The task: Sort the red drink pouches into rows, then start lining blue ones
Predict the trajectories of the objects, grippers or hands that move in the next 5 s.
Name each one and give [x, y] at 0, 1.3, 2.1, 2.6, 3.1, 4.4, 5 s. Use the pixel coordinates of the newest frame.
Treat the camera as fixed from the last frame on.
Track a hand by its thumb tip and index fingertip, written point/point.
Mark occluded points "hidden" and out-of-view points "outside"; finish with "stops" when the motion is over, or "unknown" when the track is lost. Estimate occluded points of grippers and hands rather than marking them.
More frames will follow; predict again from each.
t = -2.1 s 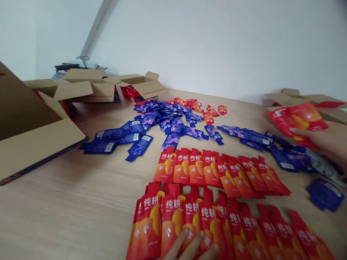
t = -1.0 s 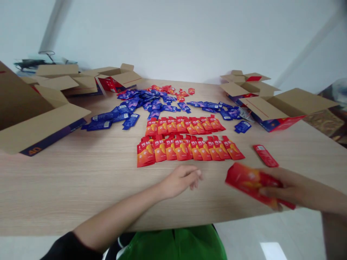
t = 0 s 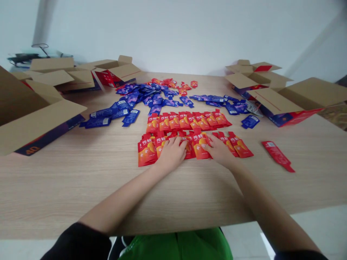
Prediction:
red drink pouch: [278, 155] [275, 152] [214, 187] [217, 160] [206, 143] hidden hidden
red drink pouch: hidden hidden hidden hidden hidden [182, 87] [177, 72]
red drink pouch: hidden hidden hidden hidden hidden [183, 94] [184, 75]
left hand: [185, 149]/[186, 143] [193, 159]/[198, 150] [218, 173]/[214, 184] [205, 148]/[207, 165] [197, 154]/[196, 147] unknown

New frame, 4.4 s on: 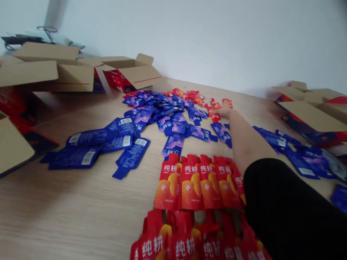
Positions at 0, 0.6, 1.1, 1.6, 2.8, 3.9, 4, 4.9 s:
red drink pouch: [215, 107] [218, 87] hidden hidden outside outside stops
red drink pouch: [215, 116] [229, 93] hidden hidden hidden hidden hidden outside
right hand: [210, 112]/[223, 103] [225, 93]/[227, 94] unknown

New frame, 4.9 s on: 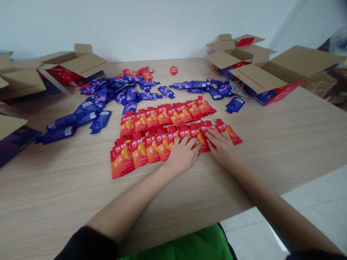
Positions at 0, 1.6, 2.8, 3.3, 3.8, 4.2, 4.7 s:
red drink pouch: [173, 70] [173, 70] [157, 82] [160, 71] [193, 109] [198, 162] [203, 138]
right hand: [209, 141]/[204, 135] [161, 74]/[163, 74] [150, 83]/[152, 80] [147, 71]/[150, 68] [150, 86]/[154, 95] [183, 140]/[174, 150] [222, 145]/[208, 139]

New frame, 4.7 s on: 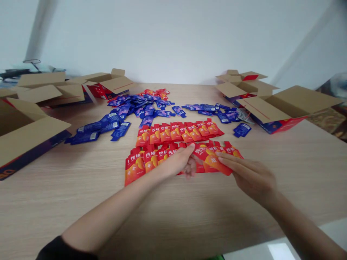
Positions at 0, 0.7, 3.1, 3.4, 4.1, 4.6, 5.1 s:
red drink pouch: [211, 158] [198, 131] hidden hidden hidden hidden hidden
red drink pouch: hidden hidden [166, 107] [193, 224] outside [137, 191] [137, 169]
red drink pouch: hidden hidden [157, 113] [178, 211] [178, 221] [179, 227] [179, 227]
left hand: [198, 145]/[198, 166] [174, 173]/[175, 182] unknown
right hand: [232, 166]/[221, 158] [206, 134]/[196, 129] [164, 114]/[163, 111] [191, 212]/[181, 219] outside/[176, 257] [162, 199]/[141, 196] [147, 177]/[138, 175]

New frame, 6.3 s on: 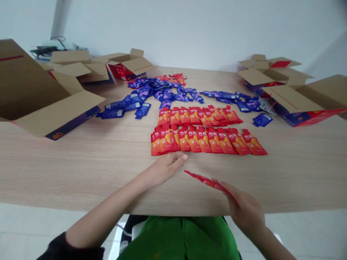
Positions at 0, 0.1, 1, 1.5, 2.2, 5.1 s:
red drink pouch: [210, 183] [203, 171] [180, 145] [178, 138] [177, 138] hidden
left hand: [186, 156]/[187, 166] [191, 159]/[193, 164] [169, 137]/[168, 151] [166, 148]/[171, 141] [162, 142]/[166, 142] unknown
right hand: [227, 193]/[217, 181] [223, 178]/[212, 167] [201, 155]/[186, 148] [180, 143]/[173, 142] [178, 127]/[172, 130] [147, 71]/[150, 72]

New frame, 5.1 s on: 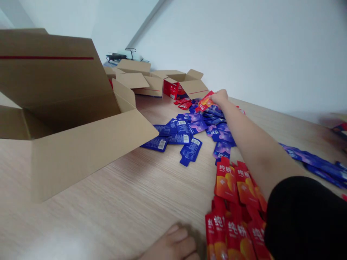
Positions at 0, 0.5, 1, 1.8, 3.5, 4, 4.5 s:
red drink pouch: [206, 102] [307, 231] hidden outside hidden hidden hidden
red drink pouch: [185, 105] [185, 105] [185, 105] [185, 105] [180, 103] [178, 105] [205, 115]
right hand: [211, 97]/[212, 99] [321, 210]/[317, 213] unknown

